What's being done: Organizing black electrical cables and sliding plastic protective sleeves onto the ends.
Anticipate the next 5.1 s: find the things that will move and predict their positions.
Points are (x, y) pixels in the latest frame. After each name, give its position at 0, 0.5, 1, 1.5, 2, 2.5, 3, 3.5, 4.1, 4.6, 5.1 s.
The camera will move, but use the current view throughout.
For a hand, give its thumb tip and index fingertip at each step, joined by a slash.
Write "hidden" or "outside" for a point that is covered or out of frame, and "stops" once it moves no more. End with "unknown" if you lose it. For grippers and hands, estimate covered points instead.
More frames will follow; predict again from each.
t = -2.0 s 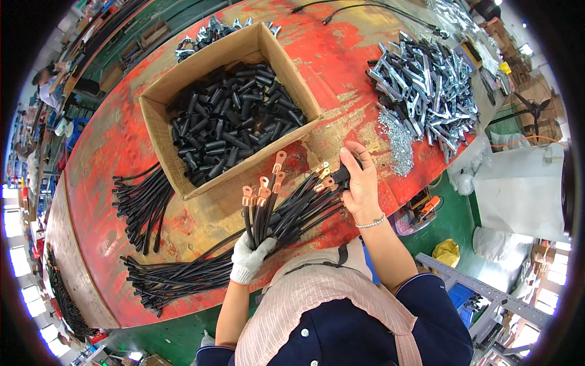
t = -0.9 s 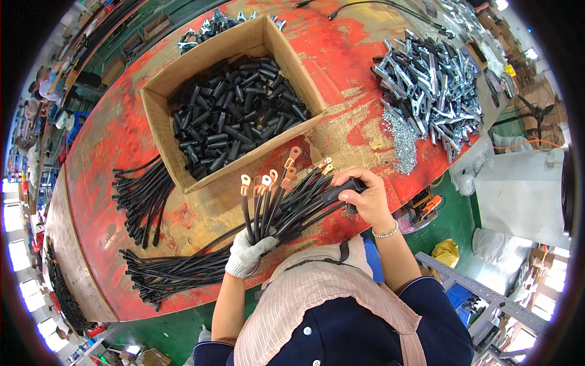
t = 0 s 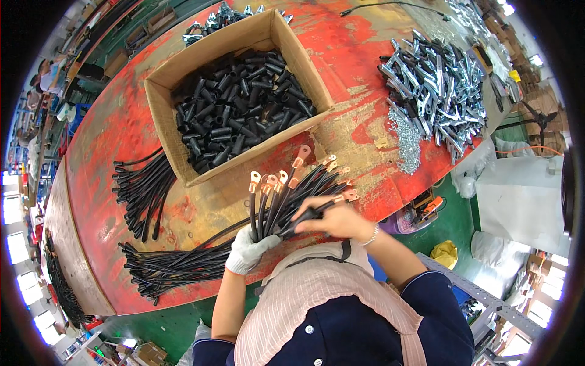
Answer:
bunch of black cables with copper lugs: (250, 245) (250, 237) (248, 244) (267, 215) (259, 212) (257, 235) (249, 242) (260, 217) (258, 214) (266, 219) (250, 240)
black plastic sleeve: hidden (353, 181) (335, 166) (294, 210) hidden hidden hidden hidden hidden hidden hidden
black plastic sleeve: hidden hidden (341, 182) hidden hidden hidden (330, 160) (287, 212) hidden hidden hidden
black plastic sleeve: hidden hidden (334, 195) hidden hidden hidden (342, 192) hidden hidden (318, 190) (341, 150)
left hand: (276, 238)/(274, 228) (269, 229)/(268, 218) (269, 239)/(270, 228) (275, 228)/(276, 218) (269, 225)/(266, 218) (271, 234)/(271, 229) (272, 235)/(271, 227) (270, 224)/(268, 215) (264, 221)/(264, 218) (272, 228)/(271, 220) (270, 235)/(268, 227)
right hand: (299, 230)/(298, 218) (341, 188)/(336, 174) (350, 157)/(335, 150) (289, 209)/(285, 195) (308, 201)/(299, 191) (336, 162)/(330, 149) (342, 158)/(337, 140) (281, 221)/(288, 211) (306, 198)/(299, 172) (315, 176)/(304, 170) (352, 148)/(345, 134)

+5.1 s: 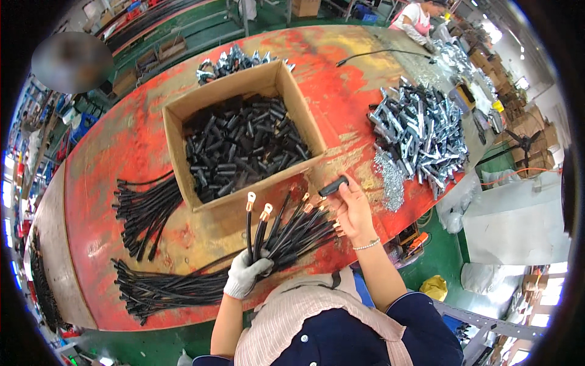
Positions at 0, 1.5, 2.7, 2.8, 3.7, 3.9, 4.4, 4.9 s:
bunch of black cables with copper lugs: (249, 265) (246, 260) (263, 250) (263, 250) (257, 263) (255, 266) (255, 259) (244, 263)
left hand: (268, 261)/(265, 254) (262, 247)/(262, 243) (270, 254)/(270, 249) (271, 255)/(270, 250) (277, 254)/(273, 246) (278, 256)/(273, 247) (264, 254)/(263, 248) (256, 257)/(255, 251)
right hand: (342, 185)/(336, 173) (277, 209)/(277, 209) (245, 167)/(248, 161) (245, 167)/(249, 161) (250, 153)/(251, 149) (243, 163)/(245, 153) (227, 169)/(225, 167) (232, 158)/(233, 146)

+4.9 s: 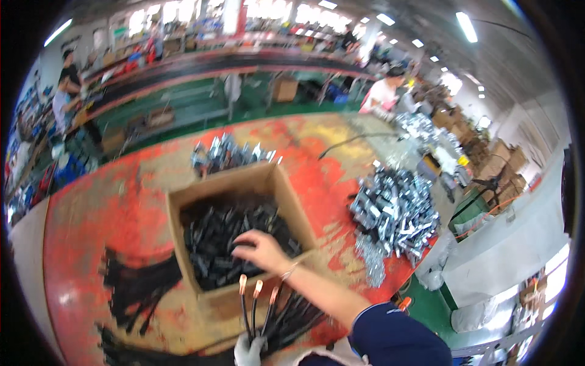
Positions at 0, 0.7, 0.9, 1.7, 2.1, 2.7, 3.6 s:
black plastic sleeve: hidden (337, 303) (338, 303) (328, 300) (324, 290) (296, 328) hidden
black plastic sleeve: hidden (334, 315) (336, 312) (331, 316) (322, 310) (328, 304) (338, 294)
left hand: (262, 338)/(260, 333) (272, 346)/(268, 342) (272, 346)/(267, 342) (268, 341)/(265, 336) (275, 350)/(270, 343) (276, 348)/(274, 341) (282, 350)/(285, 345)
right hand: (241, 252)/(241, 241) (330, 287)/(326, 280) (328, 290)/(325, 278) (322, 290)/(316, 297) (330, 271)/(323, 280) (302, 324)/(298, 319) (344, 288)/(345, 267)

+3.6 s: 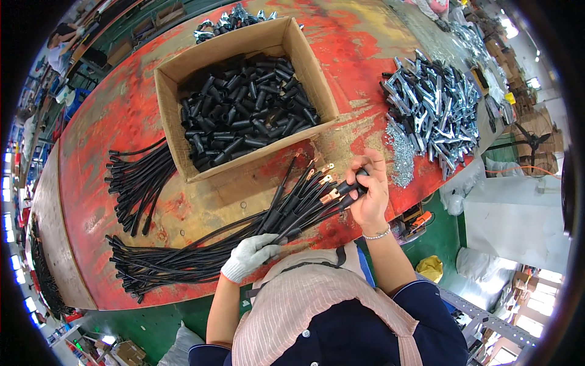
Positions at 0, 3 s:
cardboard box of black sleeves: (246, 101) (82, 234)
bunch of black cables with copper lugs: (250, 247) (178, 264)
left hand: (277, 249)/(283, 242) (99, 242)/(98, 241)
right hand: (360, 177)/(365, 149) (297, 140)/(289, 124)

